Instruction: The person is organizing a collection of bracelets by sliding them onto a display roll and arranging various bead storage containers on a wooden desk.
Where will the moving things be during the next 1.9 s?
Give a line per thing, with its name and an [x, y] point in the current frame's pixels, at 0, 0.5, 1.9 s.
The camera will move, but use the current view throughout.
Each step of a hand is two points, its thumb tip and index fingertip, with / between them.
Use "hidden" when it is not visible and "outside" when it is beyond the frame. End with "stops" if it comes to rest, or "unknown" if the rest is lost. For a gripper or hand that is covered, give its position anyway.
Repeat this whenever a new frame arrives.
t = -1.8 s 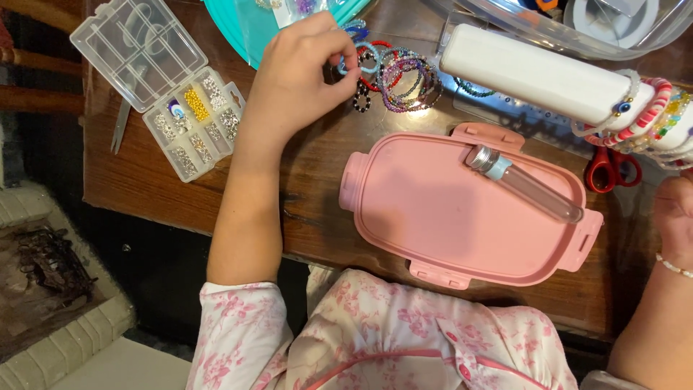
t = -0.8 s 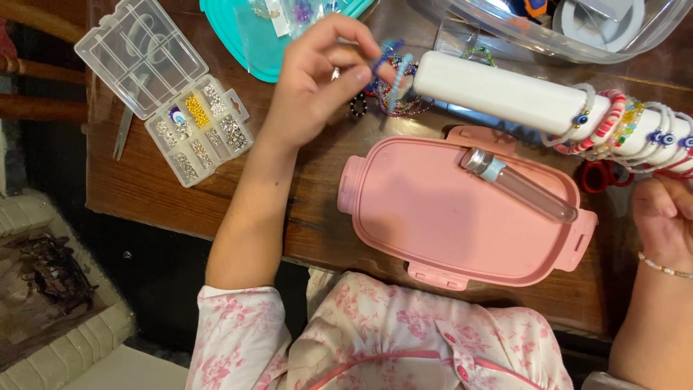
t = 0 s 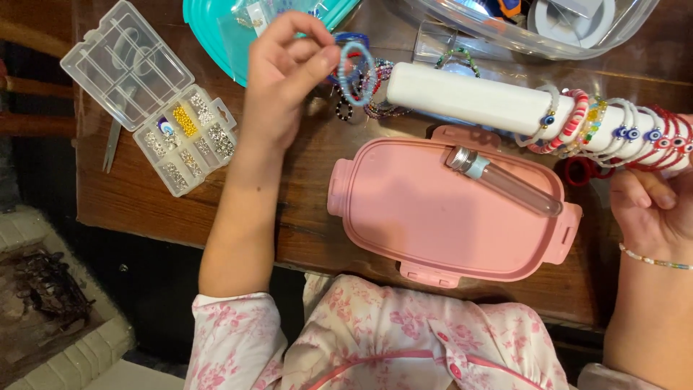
white bracelet display roll: [544, 114] [558, 105] [546, 120]
red beaded bracelet: [362, 71] [362, 71] [450, 103]
opaque light blue beaded bracelet: [356, 74] hidden [308, 82]
dark blue beaded bracelet: [349, 52] hidden [302, 71]
left hand: [339, 53]/[327, 44] [343, 88]/[336, 83] [437, 118]/[452, 115]
right hand: [689, 155]/[678, 142] outside [690, 153]/[674, 136]

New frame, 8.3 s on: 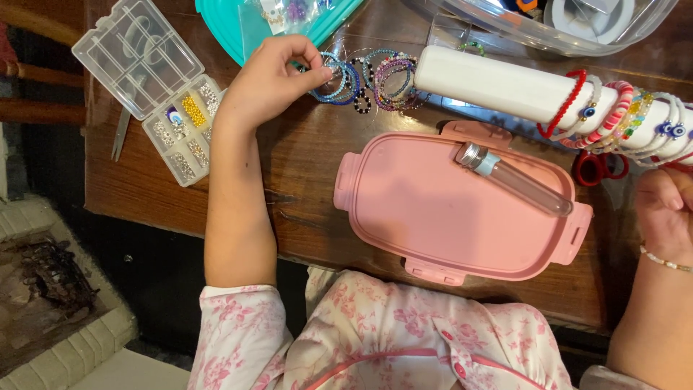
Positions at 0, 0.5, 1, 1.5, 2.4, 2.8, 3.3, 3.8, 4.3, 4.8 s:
white bracelet display roll: hidden hidden hidden [553, 120] [533, 135] [576, 100] [572, 106] [568, 115] [566, 118] [538, 133]
red beaded bracelet: hidden hidden hidden [537, 116] [507, 129] [574, 100] [565, 103] [550, 108] [553, 112] [514, 129]
pale blue crystal bracelet: [336, 83] [324, 102] [350, 68] [431, 90] [495, 129] [556, 92] [548, 98] [532, 106] [536, 109] [500, 125]
translucent light blue beaded bracelet: [380, 68] [380, 68] [380, 68] [380, 68] [380, 68] [380, 68] [375, 59] [441, 72] [441, 79] [475, 120]
left hand: [331, 70]/[316, 79] [324, 95]/[301, 117] [348, 57]/[358, 57] [437, 114]/[428, 84] [494, 141]/[500, 121] [353, 41]/[354, 44] [364, 49]/[363, 58] [426, 86]/[422, 87] [424, 101]/[437, 79] [468, 136]/[470, 119]

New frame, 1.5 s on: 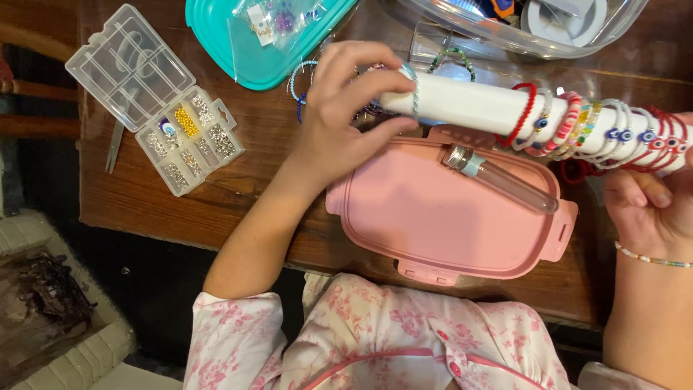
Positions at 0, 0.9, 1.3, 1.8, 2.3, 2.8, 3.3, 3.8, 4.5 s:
white bracelet display roll: [537, 119] [516, 134] [559, 99] [556, 104] [551, 113] [549, 117] [521, 131] [511, 133] [546, 114]
red beaded bracelet: [522, 116] [491, 129] [557, 99] [549, 102] [533, 108] [537, 111] [499, 128] [493, 130] [536, 111]
pale blue crystal bracelet: [413, 92] [476, 128] [539, 91] [533, 98] [517, 106] [520, 108] [484, 125] [480, 128] [521, 108]
translucent light blue beaded bracelet: [366, 73] [366, 73] [366, 73] [359, 65] [419, 74] [419, 81] [455, 120] [474, 125] [510, 107]
left hand: [419, 116]/[409, 87] [475, 140]/[479, 120] [337, 48]/[339, 51] [349, 55]/[349, 64] [406, 89]/[402, 90] [405, 103]/[416, 81] [449, 136]/[450, 119] [466, 139]/[464, 130] [302, 78]/[296, 83]
right hand: [687, 159]/[677, 138] [656, 157]/[642, 134] outside outside outside outside [667, 157]/[651, 134] [660, 159]/[645, 134] outside/[686, 132]

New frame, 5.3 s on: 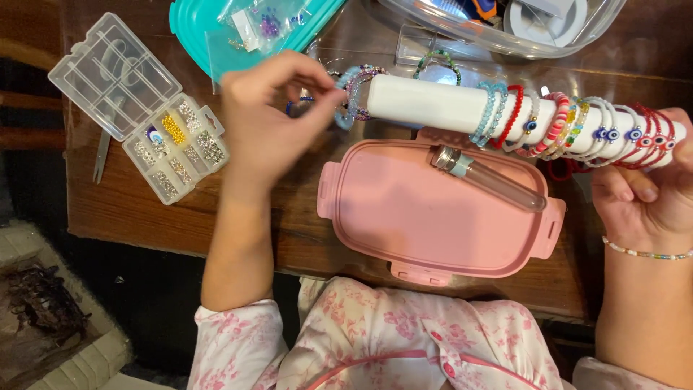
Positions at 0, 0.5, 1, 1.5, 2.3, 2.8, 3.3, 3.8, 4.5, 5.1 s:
white bracelet display roll: [526, 119] [522, 126] [514, 129] [509, 134] [553, 101] [552, 104] [547, 110] [526, 124] [507, 134] [496, 131]
red beaded bracelet: [510, 116] [504, 121] [495, 124] [485, 130] [552, 100] [550, 104] [537, 107] [512, 121] [494, 130] [484, 129]
opaque light blue beaded bracelet: [346, 95] [407, 95] [414, 113] [456, 129] [517, 94] [512, 97] [501, 101] [477, 117] [461, 127] [452, 127]
dark blue beaded bracelet: [297, 107] [297, 107] [297, 107] [297, 107] [310, 121] [310, 121] [322, 115] [371, 86] [434, 126] [459, 134]
pale blue crystal bracelet: [496, 114] [489, 119] [481, 121] [473, 128] [539, 98] [535, 101] [522, 105] [498, 120] [480, 129] [471, 129]
translucent light blue beaded bracelet: [486, 113] [479, 118] [470, 120] [464, 128] [529, 96] [523, 99] [511, 103] [487, 119] [471, 127] [461, 128]
left hand: [339, 86]/[334, 89] [408, 121]/[400, 113] [411, 127]/[410, 108] [445, 143]/[445, 125] [302, 115]/[290, 109] [273, 108]/[276, 115] [309, 125]/[312, 133] [367, 101]/[362, 103] [423, 138]/[420, 124] [448, 147]/[443, 135]
right hand: [681, 149]/[665, 128] [672, 146]/[657, 132] [660, 151]/[646, 128] [652, 154]/[635, 135] outside outside/[691, 128] [688, 139]/[686, 123] [679, 149]/[665, 137] [660, 152]/[643, 143] [650, 155]/[632, 133]

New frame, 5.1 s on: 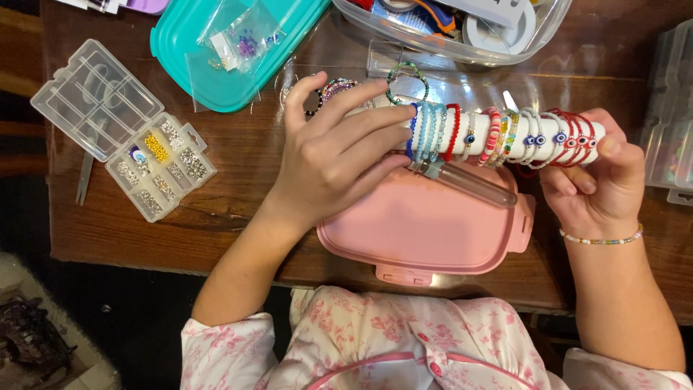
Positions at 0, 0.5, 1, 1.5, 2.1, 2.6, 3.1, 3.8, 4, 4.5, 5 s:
red beaded bracelet: [452, 131] [443, 116] [448, 117] [457, 135] stops
opaque light blue beaded bracelet: [421, 130] [410, 129] [413, 131] [417, 120] [416, 117] [416, 119] [417, 116] [424, 123] [432, 131] [427, 135] [428, 135]
dark blue beaded bracelet: [412, 130] [402, 136] [402, 140] [404, 129] [403, 117] [404, 122] [404, 117] [406, 113] [407, 117] [412, 131] [422, 134]
translucent light blue beaded bracelet: [431, 131] [420, 125] [423, 126] [424, 120] [425, 117] [423, 119] [436, 126] [437, 135] stops
left hand: [412, 146]/[406, 135] [446, 145]/[463, 143] [452, 150]/[466, 145] [440, 145]/[443, 156] [431, 142]/[426, 160] [436, 144]/[439, 158] [433, 148]/[430, 156] [423, 142]/[413, 156] [426, 141]/[418, 156] [410, 137]/[412, 138] [419, 145]/[419, 138]

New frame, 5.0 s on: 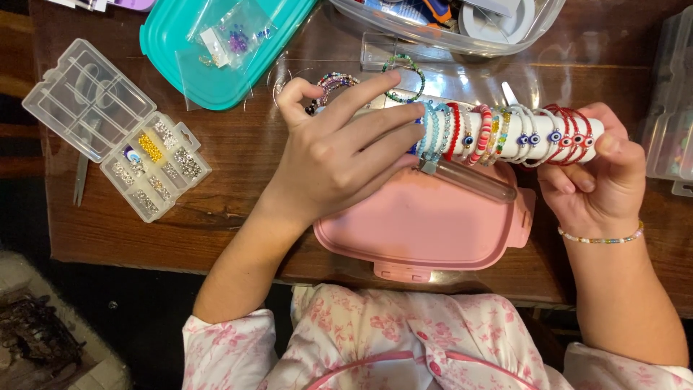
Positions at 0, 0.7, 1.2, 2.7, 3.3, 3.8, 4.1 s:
white bracelet display roll: [460, 131] [461, 123] [454, 111] [498, 92] [512, 78] stops
red beaded bracelet: [454, 131] [458, 123] [445, 111] [496, 92] [514, 79] stops
opaque light blue beaded bracelet: [427, 130] [429, 122] [416, 111] [466, 88] [482, 74] stops
dark blue beaded bracelet: [418, 130] [420, 121] [407, 110] [456, 83] [474, 68] stops
pale blue crystal bracelet: [446, 131] [449, 123] [436, 112] [486, 90] [503, 77] stops
translucent light blue beaded bracelet: [435, 130] [438, 123] [425, 112] [475, 89] [492, 76] stops
left hand: [415, 141]/[415, 134] [335, 96]/[349, 111] [325, 88]/[344, 99] [340, 123]/[336, 103] [335, 99]/[330, 106] [321, 93]/[327, 91] [325, 120]/[318, 123]
right hand: [598, 143]/[584, 122] [599, 134]/[580, 121] [598, 121]/[576, 120] [645, 114]/[591, 112] [670, 108]/[615, 113] [672, 108]/[611, 95] [665, 109]/[602, 102]

